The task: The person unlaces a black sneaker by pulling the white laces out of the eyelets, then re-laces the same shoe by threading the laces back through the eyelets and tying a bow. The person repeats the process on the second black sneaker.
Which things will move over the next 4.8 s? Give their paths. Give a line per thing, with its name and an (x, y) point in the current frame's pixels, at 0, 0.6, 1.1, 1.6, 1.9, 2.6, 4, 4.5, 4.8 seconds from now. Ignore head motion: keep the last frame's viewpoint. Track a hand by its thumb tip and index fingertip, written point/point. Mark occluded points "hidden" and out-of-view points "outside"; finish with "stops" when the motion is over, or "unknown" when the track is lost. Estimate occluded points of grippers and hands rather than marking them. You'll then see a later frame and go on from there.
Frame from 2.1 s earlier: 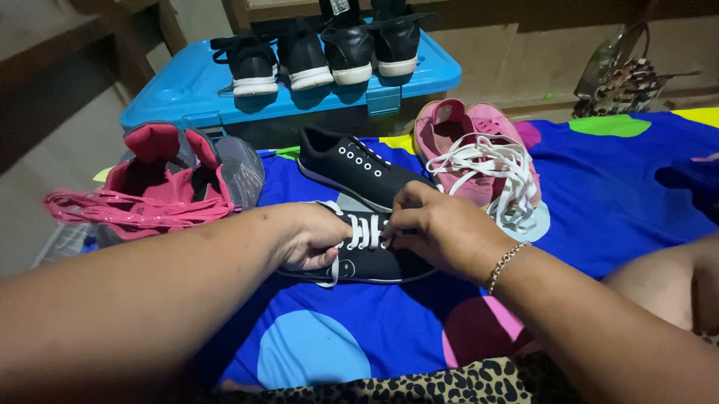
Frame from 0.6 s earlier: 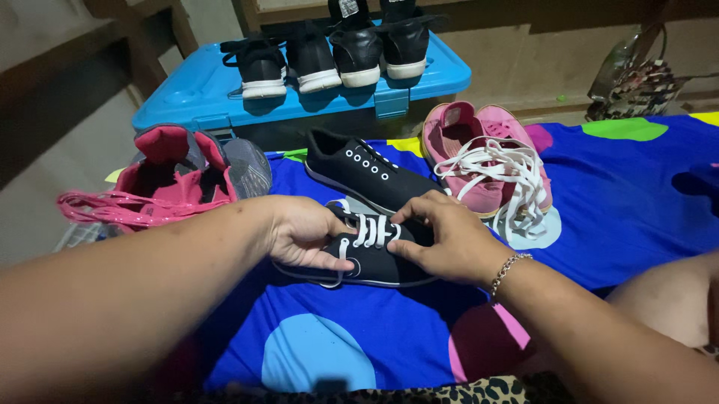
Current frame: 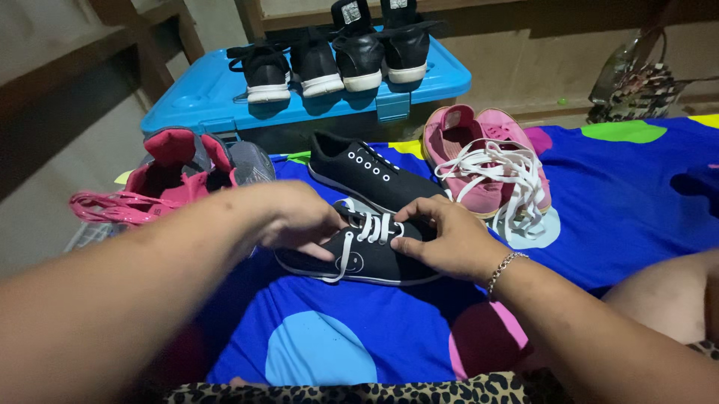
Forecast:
black canvas sneaker with white laces: (362, 249) (357, 251) (365, 253) (369, 265) stops
white shoelace: (371, 229) (371, 229) (371, 229) (371, 229) (373, 241) (364, 238) (355, 237) stops
left hand: (347, 222)/(350, 234) (360, 212)/(320, 200) (365, 183)/(331, 208) (363, 204)/(363, 220) (356, 229)/(344, 225) (373, 258)/(352, 251) (355, 241)/(348, 237) (350, 230)/(339, 225) (353, 235)/(346, 227)
right hand: (394, 250)/(401, 225) (395, 291)/(391, 216) (369, 299)/(406, 231) (355, 305)/(407, 249) (352, 302)/(408, 243) (385, 264)/(404, 230) (379, 235)/(370, 230) (379, 229)/(381, 226) (370, 238)/(369, 235)

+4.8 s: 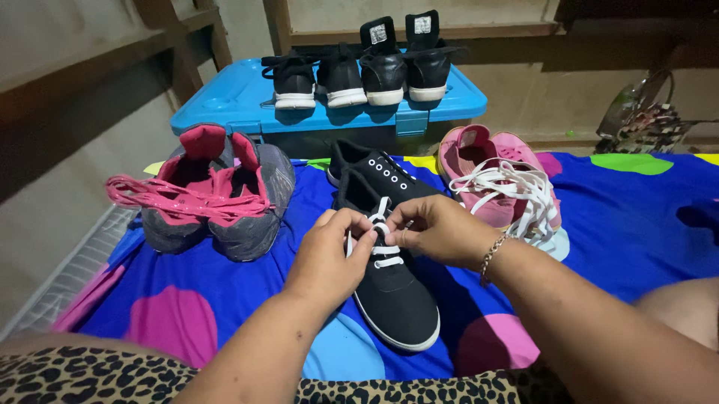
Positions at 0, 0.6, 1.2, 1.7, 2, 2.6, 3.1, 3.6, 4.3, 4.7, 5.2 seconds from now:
black canvas sneaker with white laces: (388, 265) (389, 265) (389, 265) (386, 267) (384, 266) (386, 267) (385, 263) (390, 251) (394, 251) (381, 205) (357, 181)
white shoelace: (381, 235) (380, 234) (381, 232) (378, 233) (375, 231) (377, 237) (386, 237) (386, 237) (386, 237) (386, 237) (345, 184)
left hand: (373, 237)/(366, 229) (365, 224)/(350, 225) (366, 224)/(371, 218) (364, 226)/(359, 220) (354, 215)/(344, 210) (351, 229)/(342, 199) (367, 258)/(348, 226) (388, 190)/(382, 218) (390, 256)/(388, 262) (354, 199)/(382, 197) (318, 179)/(357, 172)
right hand: (387, 242)/(386, 239) (396, 235)/(391, 234) (390, 229)/(389, 222) (390, 232)/(390, 223) (394, 222)/(384, 213) (389, 220)/(380, 215) (389, 228)/(382, 213) (438, 286)/(404, 217) (462, 267)/(419, 197) (405, 190)/(386, 137) (366, 206)/(374, 206)

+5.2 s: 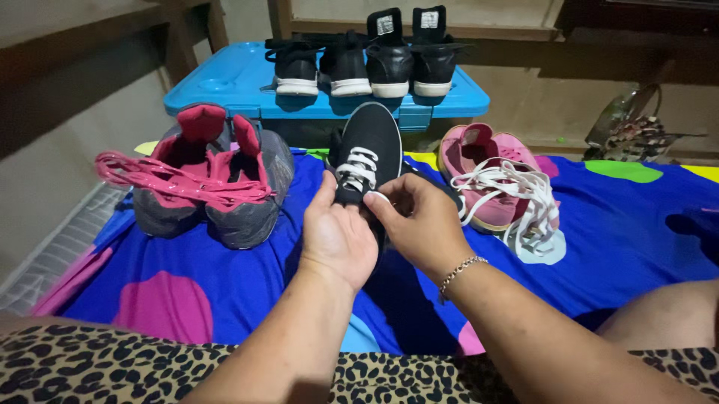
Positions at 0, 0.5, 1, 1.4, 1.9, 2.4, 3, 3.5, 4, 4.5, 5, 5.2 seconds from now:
black canvas sneaker with white laces: (363, 174) (350, 170) (363, 179) (365, 180) (370, 180) (377, 183) (378, 181) (379, 179) (367, 177) (369, 178) (372, 178) (375, 179)
white shoelace: (358, 173) (351, 169) (361, 181) (363, 181) (368, 184) (376, 187) (376, 184) (376, 184) (366, 180) (367, 181) (370, 184) (373, 183)
left hand: (324, 169)/(362, 164) (311, 168)/(354, 161) (315, 173)/(364, 173) (323, 178)/(365, 177) (341, 189)/(368, 182) (343, 192)/(369, 183) (353, 188)/(375, 181) (341, 189)/(370, 188) (335, 190)/(358, 182) (338, 188)/(360, 179) stops
right hand: (371, 199)/(378, 199) (366, 216)/(374, 219) (378, 187)/(372, 175) (386, 193)/(388, 187) (382, 191)/(388, 200) (392, 192)/(396, 202) (390, 195)/(394, 202) (397, 192)/(402, 200) (388, 204)/(387, 208) (381, 201)/(384, 194) (390, 209)/(379, 190) (383, 204)/(387, 194)

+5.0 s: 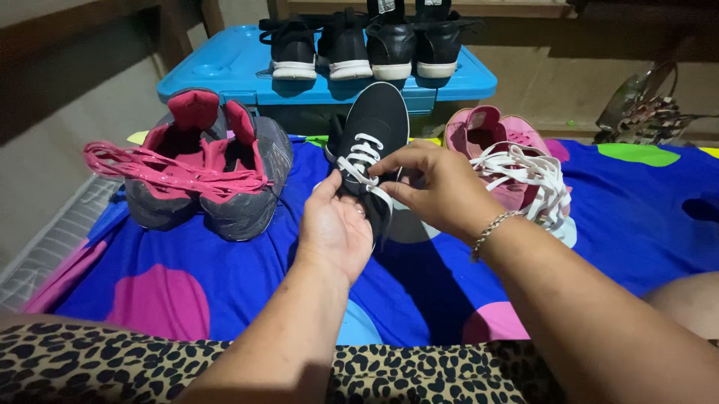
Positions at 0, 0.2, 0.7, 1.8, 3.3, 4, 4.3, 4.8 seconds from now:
black canvas sneaker with white laces: (366, 159) (370, 161) (370, 161) (367, 159) (366, 214) (356, 245) (353, 260) (353, 260)
white shoelace: (361, 164) (364, 163) (366, 163) (360, 160) (365, 185) (343, 202) (345, 221) (345, 198)
left hand: (333, 169)/(352, 159) (336, 170)/(351, 161) (336, 170)/(354, 161) (333, 171)/(353, 164) (346, 198)/(335, 225) (337, 236)/(320, 237) (347, 193)/(337, 224) (347, 153)/(361, 172)
right hand: (385, 193)/(373, 173) (378, 187)/(383, 176) (389, 179)/(384, 174) (373, 190)/(384, 213) (382, 207)/(385, 222) (371, 231)/(381, 205) (371, 231)/(405, 244) (371, 124)/(369, 164)

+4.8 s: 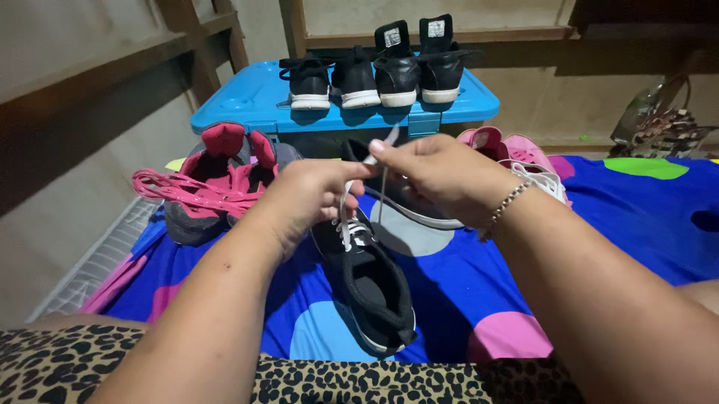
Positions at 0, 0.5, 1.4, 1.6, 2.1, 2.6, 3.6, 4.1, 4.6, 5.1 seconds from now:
white shoelace: (355, 213) (346, 212) (349, 207) (351, 201) (353, 230) (357, 233) (347, 235) (354, 223) (360, 220) (364, 221)
left hand: (355, 173)/(369, 189) (358, 170)/(366, 176) (354, 198)/(361, 182) (350, 183)/(351, 165) (315, 270)/(305, 262) (324, 205)/(331, 233) (357, 270)/(333, 268) (317, 181)/(333, 203) (352, 205)/(361, 204) (360, 220)/(366, 219)
right hand: (375, 147)/(376, 182) (364, 181)/(350, 180) (365, 200)/(372, 196) (365, 156)/(362, 195) (408, 180)/(402, 192) (408, 186)/(404, 192) (371, 238)/(372, 232) (378, 194)/(381, 218) (367, 199)/(357, 208) (366, 218)/(374, 207)

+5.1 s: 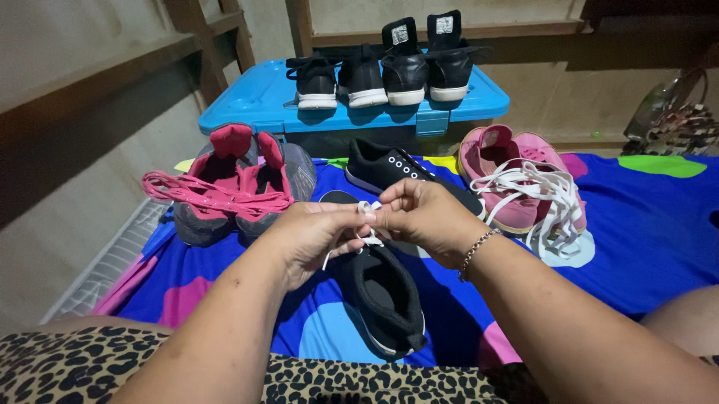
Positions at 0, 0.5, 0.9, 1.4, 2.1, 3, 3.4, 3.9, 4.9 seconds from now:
black canvas sneaker with white laces: (372, 273) (372, 273) (372, 273) (372, 273) (372, 273) (359, 244) (369, 241) (377, 240) (384, 240)
white shoelace: (367, 222) (362, 230) (369, 230) (370, 231) (358, 237) (355, 229) stops
left hand: (365, 220)/(371, 218) (355, 210)/(362, 213) (373, 233)/(376, 225) (363, 230)/(366, 222) (345, 266)/(342, 260) (314, 230)/(292, 214) (324, 230)/(316, 234) (345, 195)/(359, 216) (401, 216)/(388, 200)
right hand: (371, 217)/(379, 207) (375, 229)/(368, 226) (373, 240)/(371, 219) (373, 218)/(358, 220) (388, 224)/(384, 225) (431, 206)/(423, 228) (439, 207)/(433, 221) (426, 197)/(421, 214) (403, 255)/(388, 246)

